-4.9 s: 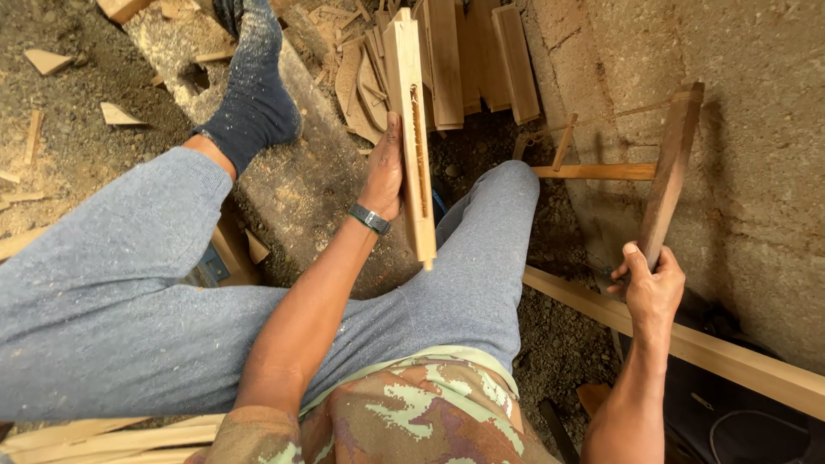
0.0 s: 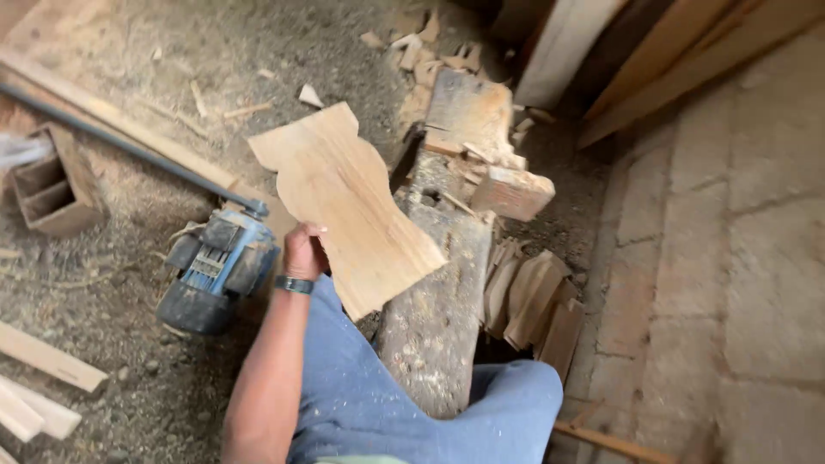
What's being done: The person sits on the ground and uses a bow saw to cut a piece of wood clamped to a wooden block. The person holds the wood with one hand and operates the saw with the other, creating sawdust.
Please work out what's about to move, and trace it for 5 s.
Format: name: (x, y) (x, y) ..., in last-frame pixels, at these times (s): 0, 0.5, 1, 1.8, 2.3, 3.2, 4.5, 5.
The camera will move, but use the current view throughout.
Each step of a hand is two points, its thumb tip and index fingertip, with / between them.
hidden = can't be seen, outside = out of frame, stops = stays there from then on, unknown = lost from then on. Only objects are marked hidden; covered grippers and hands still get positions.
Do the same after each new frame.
wooden bow saw: hidden (626, 452) outside (637, 436) (630, 422) (632, 431) (629, 425) (634, 432)
vase-shaped wooden board: (346, 209) (432, 233) (484, 173) (496, 205) (504, 201) (507, 203) (509, 202) (502, 197)
left hand: (324, 227)/(326, 221) (356, 154)/(336, 123) (458, 140)/(466, 118) (496, 206)/(497, 158) (496, 219)/(512, 178) (506, 233)/(509, 174) (502, 226)/(512, 174) (495, 224)/(505, 174)

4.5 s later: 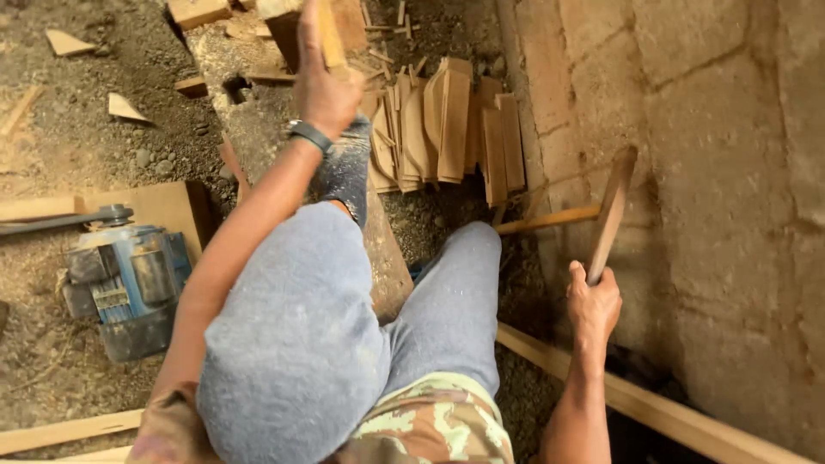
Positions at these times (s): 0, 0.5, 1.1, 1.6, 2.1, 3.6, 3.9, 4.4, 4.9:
wooden bow saw: (554, 219) (559, 224) (554, 216) (558, 225) (552, 224) (537, 221) (539, 221) (542, 223) (555, 215)
vase-shaped wooden board: (331, 39) (318, 37) (323, 56) (318, 36) (327, 37) (331, 46) (332, 37) (330, 39) (322, 54)
left hand: (346, 73)/outside (340, 74)/(291, 4) (324, 60)/outside (331, 74)/(292, 12) (356, 74)/(306, 29) (366, 96)/(321, 50) (356, 88)/(315, 40) (355, 85)/(313, 37) (334, 82)/(309, 58)
right hand: (578, 264)/(581, 285) (578, 265)/(585, 281) (565, 259)/(582, 271) (577, 266)/(585, 277) (572, 275)/(576, 269) (564, 272)/(568, 267) (565, 270)/(570, 267) (568, 274)/(571, 272) (570, 271)/(574, 265)

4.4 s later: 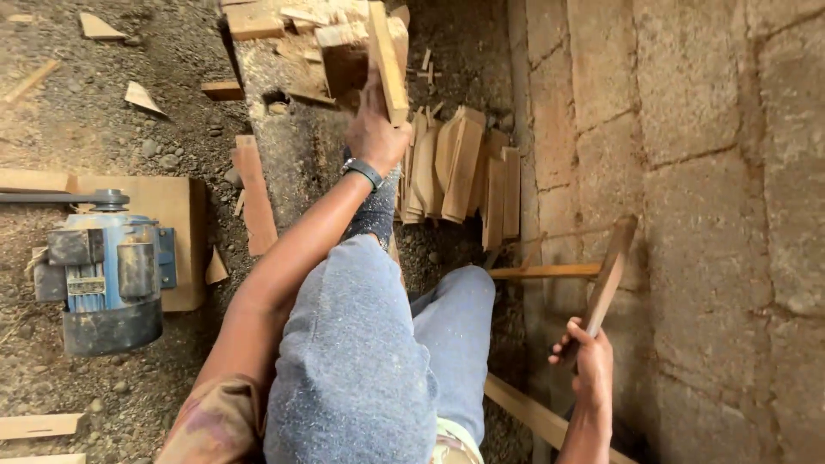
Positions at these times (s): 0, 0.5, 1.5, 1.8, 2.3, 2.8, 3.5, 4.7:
wooden bow saw: (550, 271) (563, 266) (578, 260) (577, 259) (573, 266) outside (627, 60) (587, 118)
left hand: (400, 116)/(374, 66) (383, 109)/(363, 84) (391, 95)/(370, 68) (397, 102)/(394, 92) (417, 127)/(374, 34) (413, 122)/(387, 11) outside (413, 47)/(413, 63)
right hand: (570, 323)/(572, 321) (573, 320)/(576, 315) (576, 316)/(578, 312) (580, 318)/(581, 313) (573, 345)/(585, 341) (693, 395)/(663, 416) (577, 335)/(563, 355) (519, 316)/(514, 335)

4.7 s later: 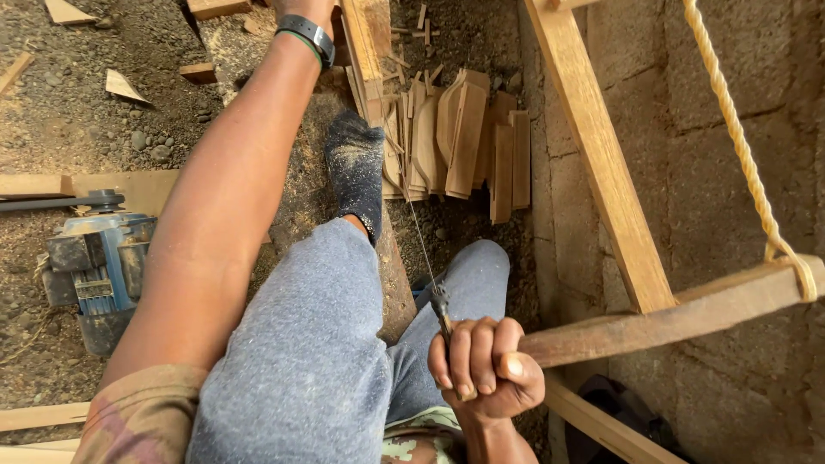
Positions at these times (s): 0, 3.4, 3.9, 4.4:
wooden bow saw: (586, 116) (590, 101) (619, 168) (570, 43)
left hand: (384, 20)/(385, 40) (341, 72)/(351, 49) unknown
right hand: (504, 360)/(500, 377) (477, 203)/(465, 242) (527, 354)/(512, 376) (473, 158)/(453, 220)

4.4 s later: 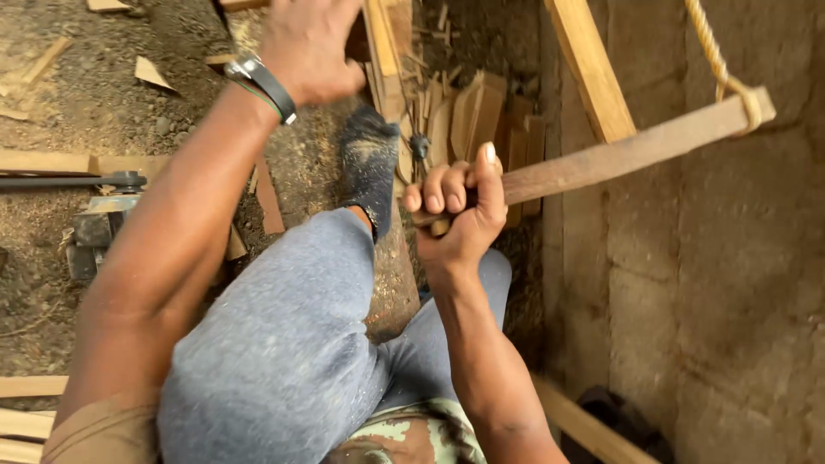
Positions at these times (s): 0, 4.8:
wooden bow saw: (583, 45) (577, 64)
left hand: (354, 61)/outside (398, 102)/outside
right hand: (486, 149)/(463, 207) (490, 198)/(475, 251)

